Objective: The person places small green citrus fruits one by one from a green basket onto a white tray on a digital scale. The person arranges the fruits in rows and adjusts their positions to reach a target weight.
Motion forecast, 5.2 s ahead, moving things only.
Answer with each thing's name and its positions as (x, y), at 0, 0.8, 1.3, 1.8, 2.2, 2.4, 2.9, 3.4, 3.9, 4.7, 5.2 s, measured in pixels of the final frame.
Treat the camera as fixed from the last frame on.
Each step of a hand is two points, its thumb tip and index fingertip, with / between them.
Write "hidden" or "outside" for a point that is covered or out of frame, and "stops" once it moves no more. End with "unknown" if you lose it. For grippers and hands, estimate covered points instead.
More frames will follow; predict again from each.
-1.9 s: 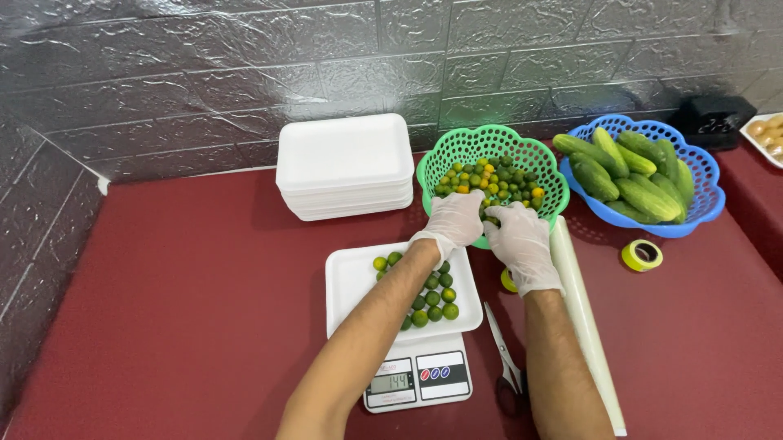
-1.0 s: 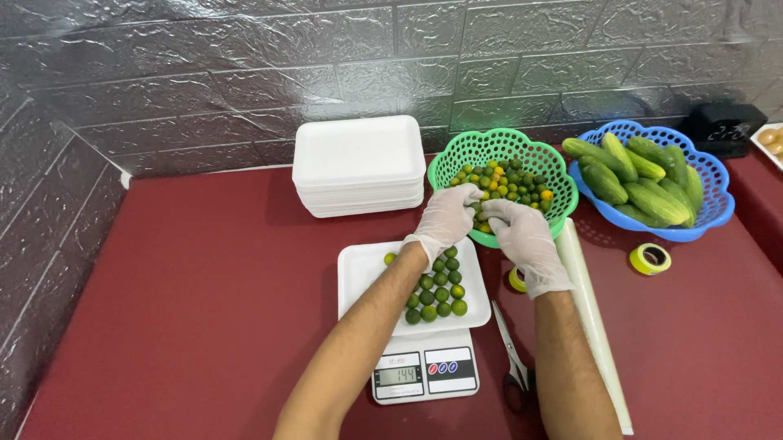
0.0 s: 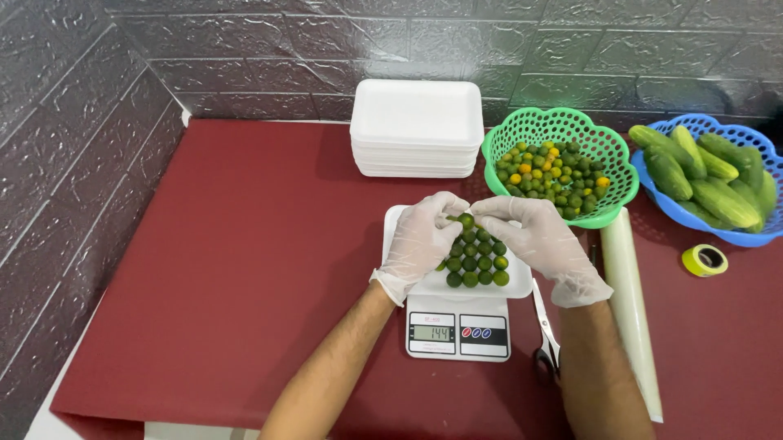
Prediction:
small green citrus fruit: (466, 220) (428, 273) (429, 278) (427, 278) (431, 280) (439, 278) stops
small green citrus fruit: hidden hidden hidden hidden hidden hidden hidden hidden hidden (585, 192) (557, 178)
left hand: (459, 227)/(468, 208) (425, 281)/(430, 264) (428, 285)/(431, 271) (427, 285)/(431, 274) (428, 286)/(430, 272) (426, 288)/(428, 275) (459, 235)/(465, 232) (533, 185)/(547, 183) (571, 200)/(585, 192) (573, 194)/(590, 185) (548, 181)/(557, 167)
right hand: (483, 223)/(471, 207) (436, 275)/(428, 269) (437, 282)/(440, 283) (434, 283)/(443, 283) (443, 267)/(445, 268) (458, 253)/(453, 250) (606, 177)/(603, 156) (592, 201)/(586, 182) (605, 208)/(590, 188) (600, 197)/(590, 176) (565, 187)/(569, 164)

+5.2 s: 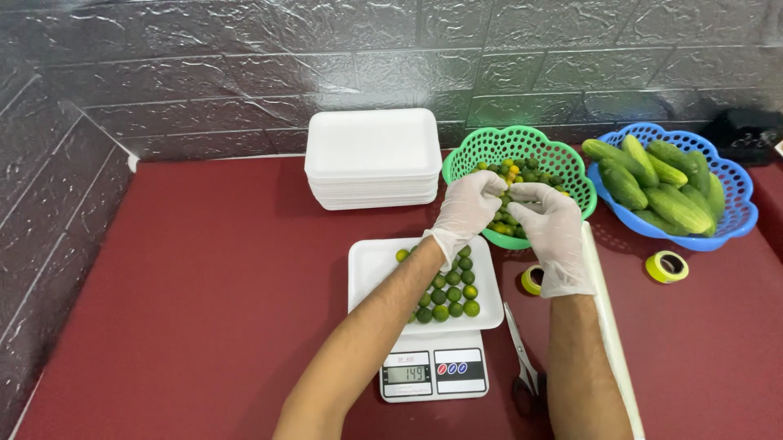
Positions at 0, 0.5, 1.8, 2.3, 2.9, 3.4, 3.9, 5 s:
small green citrus fruit: (504, 199) (449, 210) (381, 253) (382, 254) (381, 254) (382, 253) hidden (381, 248)
left hand: (498, 202)/(505, 187) (450, 218)/(455, 195) (377, 260)/(374, 255) (376, 262)/(373, 257) (377, 261)/(375, 258) (377, 263)/(372, 258) (390, 241)/(384, 236) (503, 209)/(506, 192)
right hand: (512, 209)/(513, 187) (458, 219)/(457, 197) (399, 260)/(383, 250) (407, 264)/(387, 252) (404, 262)/(384, 253) (404, 259)/(384, 245) (449, 222)/(432, 207) (517, 216)/(505, 212)

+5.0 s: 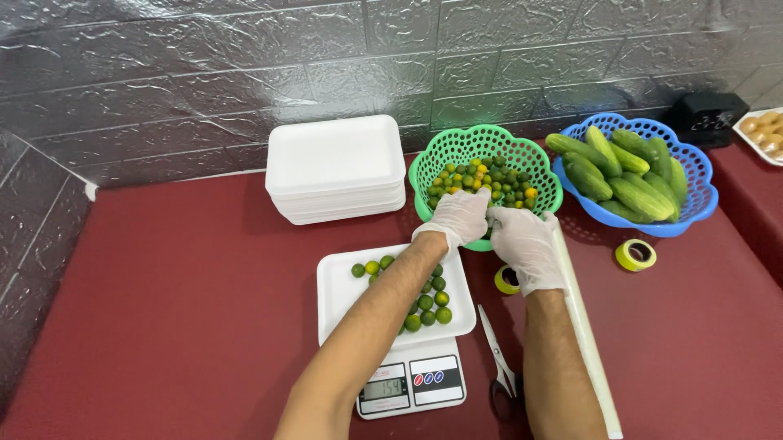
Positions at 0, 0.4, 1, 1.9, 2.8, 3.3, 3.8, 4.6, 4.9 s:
small green citrus fruit: hidden hidden (469, 197) (395, 229) (358, 278) (359, 283) stops
left hand: (481, 217)/(483, 200) (477, 213)/(483, 200) (464, 202)/(473, 188) (403, 235)/(404, 219) (362, 282)/(362, 270) (364, 289)/(360, 281) (359, 290)/(355, 286) (357, 288)/(355, 273) (353, 280)/(355, 263)
right hand: (497, 224)/(484, 220) (496, 219)/(484, 217) (490, 216)/(474, 196) (419, 243)/(402, 223) (378, 276)/(360, 269) (377, 284)/(366, 282) (378, 288)/(368, 284) (387, 274)/(377, 272) (423, 242)/(405, 234)

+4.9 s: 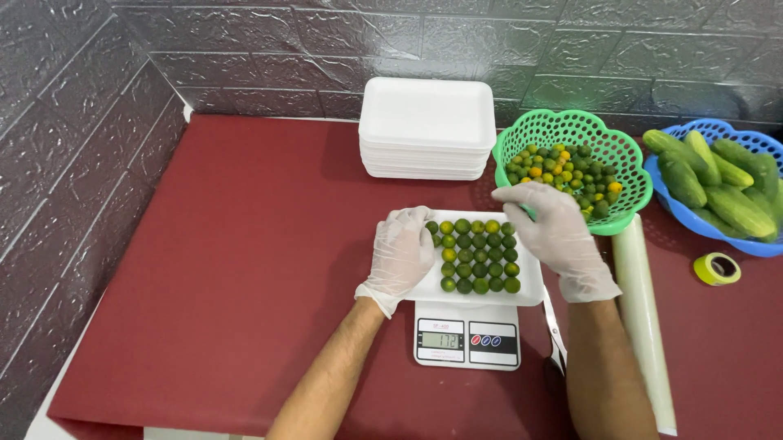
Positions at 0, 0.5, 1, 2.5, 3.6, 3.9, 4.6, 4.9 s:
small dark green citrus fruit: hidden hidden hidden hidden (485, 187) (458, 206) (435, 238) (433, 243)
left hand: (426, 234)/(431, 218) (517, 192)/(526, 183) (540, 191)/(544, 187) (533, 194)/(541, 190) (480, 197)/(485, 178) (457, 218)/(460, 197) (434, 248)/(438, 229) (432, 253)/(437, 242)
right hand: (507, 209)/(493, 196) (615, 189)/(614, 172) (567, 201)/(557, 190) (553, 209)/(536, 195) (514, 201)/(494, 184) (483, 218)/(466, 201) (451, 244)/(435, 232) (448, 248)/(435, 242)

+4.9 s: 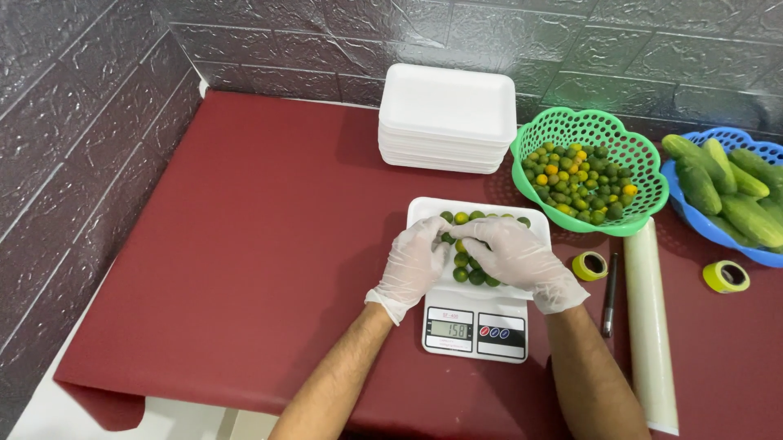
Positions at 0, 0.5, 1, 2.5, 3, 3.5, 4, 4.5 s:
small dark green citrus fruit: (447, 237) (445, 242) (446, 243) hidden hidden hidden (426, 251) hidden
left hand: (444, 247)/(450, 236) (446, 250)/(448, 240) (443, 251)/(448, 239) (498, 207)/(496, 193) (573, 171)/(580, 170) (593, 167)/(608, 150) (601, 169)/(611, 161) (606, 165)/(624, 155)
right hand: (462, 243)/(449, 236) (462, 247)/(453, 243) (461, 248)/(453, 246) (555, 199)/(544, 184) (562, 198)/(566, 185) (568, 199)/(580, 184) (566, 200)/(575, 192) (569, 199)/(575, 194)

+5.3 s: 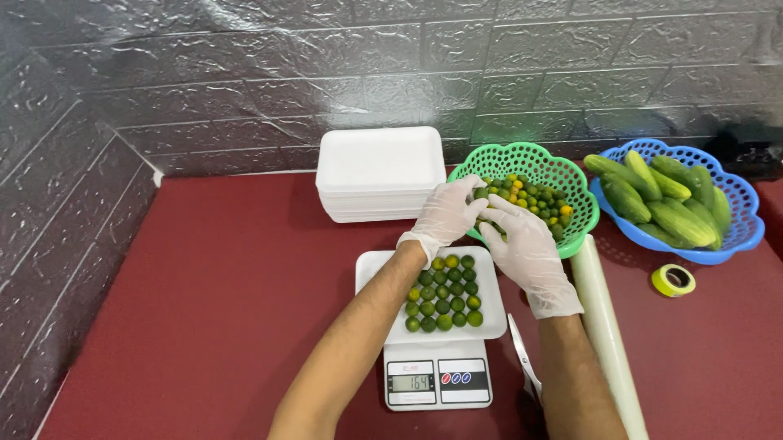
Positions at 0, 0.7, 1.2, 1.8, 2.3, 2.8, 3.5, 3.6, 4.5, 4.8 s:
small green citrus fruit: (481, 193) (408, 244) (384, 274) (388, 297) (389, 304) (389, 307) (390, 305) (390, 304) hidden hidden
left hand: (489, 200)/(485, 190) (402, 252)/(412, 237) (390, 284)/(390, 266) (390, 308)/(388, 288) (394, 316)/(390, 299) (394, 317)/(383, 306) (389, 320)/(385, 299) (388, 319)/(383, 299) (457, 232)/(462, 225) (493, 212)/(504, 206)
right hand: (483, 228)/(479, 211) (422, 269)/(408, 253) (397, 294)/(384, 275) (398, 305)/(386, 292) (397, 307)/(386, 301) (399, 307)/(387, 303) (405, 297)/(393, 290) (407, 291)/(398, 286) (560, 214)/(558, 190) (546, 223)/(548, 204)

